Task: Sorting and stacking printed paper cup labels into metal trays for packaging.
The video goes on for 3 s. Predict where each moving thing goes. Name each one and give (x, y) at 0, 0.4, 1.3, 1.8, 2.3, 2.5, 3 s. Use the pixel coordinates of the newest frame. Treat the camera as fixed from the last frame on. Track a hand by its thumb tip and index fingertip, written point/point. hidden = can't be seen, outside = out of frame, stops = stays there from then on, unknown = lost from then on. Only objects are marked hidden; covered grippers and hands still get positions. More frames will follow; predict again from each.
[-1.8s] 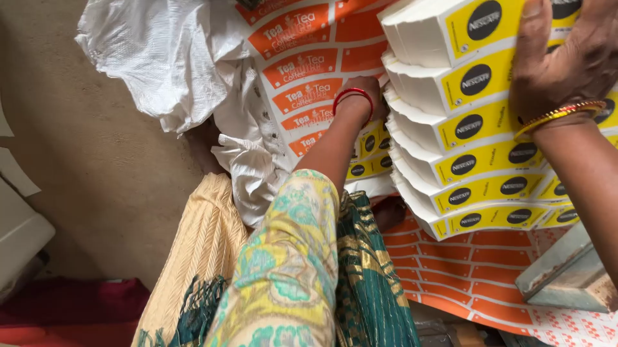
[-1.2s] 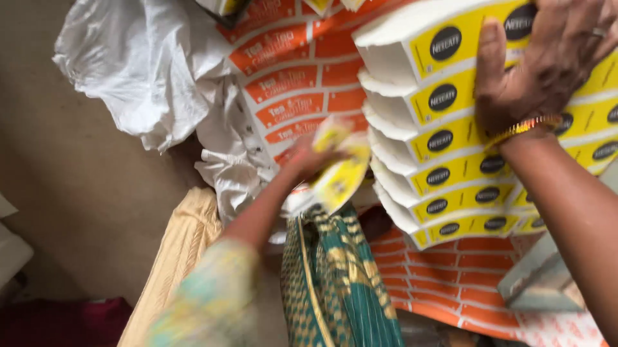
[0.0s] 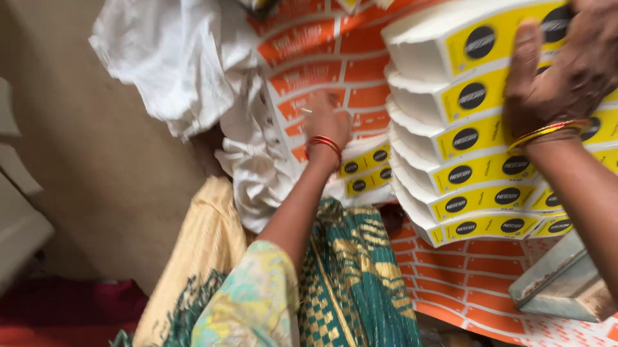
thick bundle of yellow Nescafe labels: (368, 172) (362, 164) (385, 200) (342, 242) (467, 130) (597, 142) (566, 155)
left hand: (341, 107)/(334, 92) (375, 164)/(367, 129) (392, 190)/(377, 178) (349, 240)/(341, 225) (475, 150)/(455, 108) outside/(575, 102) (384, 340)/(363, 279)
right hand: (536, 47)/(561, 20) (520, 40)/(488, 47) (528, 52)/(515, 42) (538, 53)/(557, 27) (565, 8)/outside outside (535, 177)/(573, 126)

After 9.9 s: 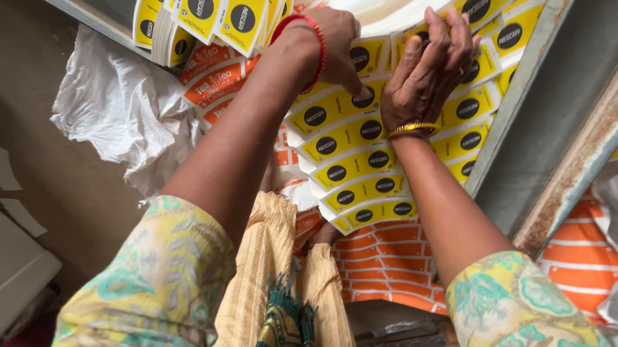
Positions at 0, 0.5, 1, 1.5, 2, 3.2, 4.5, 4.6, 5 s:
single Nescafe label with white back: hidden hidden hidden hidden hidden (378, 116) (433, 75) (454, 75) (444, 118)
left hand: (359, 97)/(337, 57) (357, 101)/(354, 66) (319, 90)/(297, 70) (355, 107)/(350, 82) (351, 107)/(338, 75) (362, 125)/(358, 125) (292, 118)/(312, 113) (315, 147)/(313, 119) (338, 175)/(326, 139)
right hand: (415, 40)/(432, 10) (416, 42)/(438, 10) (418, 44)/(448, 21) (437, 37)/(453, 23) (426, 43)/(449, 18) (425, 42)/(445, 23) (435, 92)/(459, 60) (434, 92)/(457, 62) (428, 98)/(430, 76)

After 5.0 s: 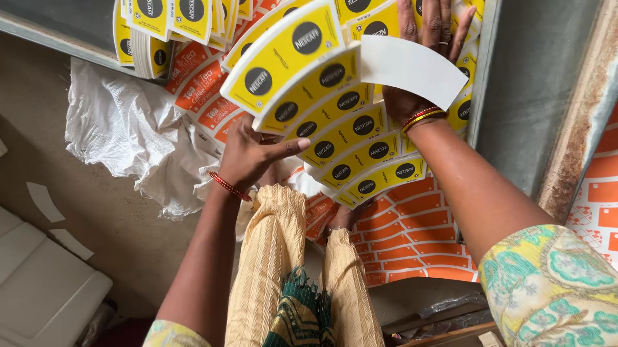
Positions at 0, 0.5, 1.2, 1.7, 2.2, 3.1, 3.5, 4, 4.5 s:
single Nescafe label with white back: (412, 66) (414, 68) (412, 65) (414, 70) (412, 73) (438, 58) (403, 73) stops
fanned bunch of yellow Nescafe label stacks: (328, 114) (327, 115) (324, 116) (324, 124) (310, 160) (304, 153) (302, 148) (300, 146) (298, 136)
small stack of yellow Nescafe labels: (385, 178) (385, 178) (385, 178) (394, 192) (400, 199) (396, 194) (396, 194) (393, 194) (389, 193)
left hand: (304, 147)/(289, 115) (327, 165)/(303, 132) (337, 171)/(330, 157) (340, 176)/(336, 166) (336, 205)/(334, 195) (368, 219)/(320, 192) (365, 216)/(324, 194) (363, 215)/(325, 194) (358, 210)/(321, 192)
right hand: (387, 48)/(385, 24) (384, 40)/outside (382, 55)/(387, 28) (382, 43)/outside (388, 40)/outside (410, 84)/(414, 47) (424, 178)/(427, 157) (413, 199)/(425, 184) (421, 188)/(427, 171)

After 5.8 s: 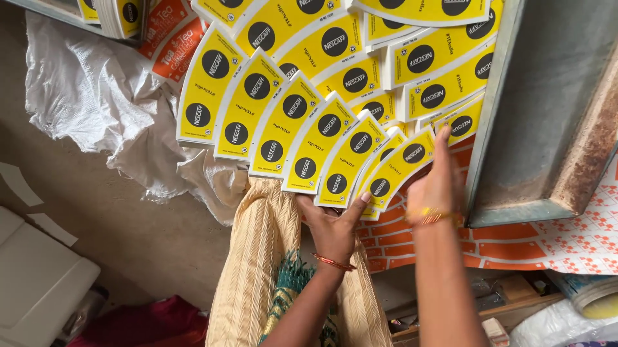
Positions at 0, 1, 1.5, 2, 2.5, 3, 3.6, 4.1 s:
fanned bunch of yellow Nescafe label stacks: (283, 128) (283, 128) (281, 132) (287, 153) (325, 88) (325, 85) (327, 86) (319, 88)
small stack of yellow Nescafe labels: (397, 170) (389, 166) (379, 179) (400, 209) (420, 154) (413, 156) (425, 150) (431, 119)
left hand: (365, 196)/(320, 178) (279, 160)/(258, 148) (274, 161)/(247, 154) (276, 189)/(259, 183) (320, 120)/(297, 109) (345, 128)/(296, 102) (311, 123)/(302, 111) (373, 157)/(358, 138)
right hand: (444, 131)/(430, 126) (406, 145)/(407, 136) (397, 160)/(403, 150) (414, 190)/(413, 171) (404, 146)/(441, 133) (403, 136)/(447, 140) (410, 146)/(432, 122) (399, 133)/(426, 141)

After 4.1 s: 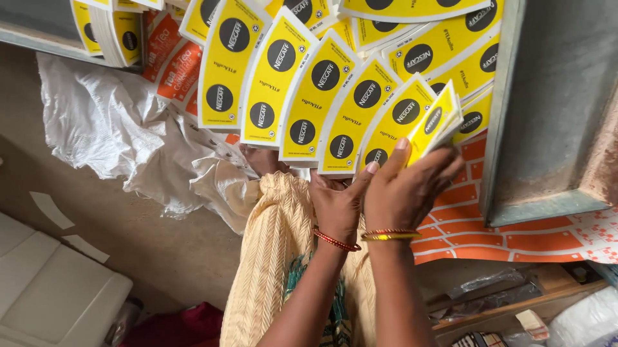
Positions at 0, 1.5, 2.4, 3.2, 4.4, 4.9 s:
fanned bunch of yellow Nescafe label stacks: (313, 104) (286, 91) (298, 96) (308, 101) (344, 125) (311, 125)
small stack of yellow Nescafe labels: (435, 123) outside stops
left hand: (376, 169)/(358, 150) (317, 154)/(308, 154) (316, 145)/(298, 136) (326, 157)/(309, 142) (323, 164)/(320, 158) (277, 154)/(270, 138)
right hand: (400, 142)/(430, 149) (359, 137)/(375, 129) (351, 150)/(372, 136) (351, 159)/(370, 146) (399, 133)/(437, 106) (375, 75)/(403, 60)

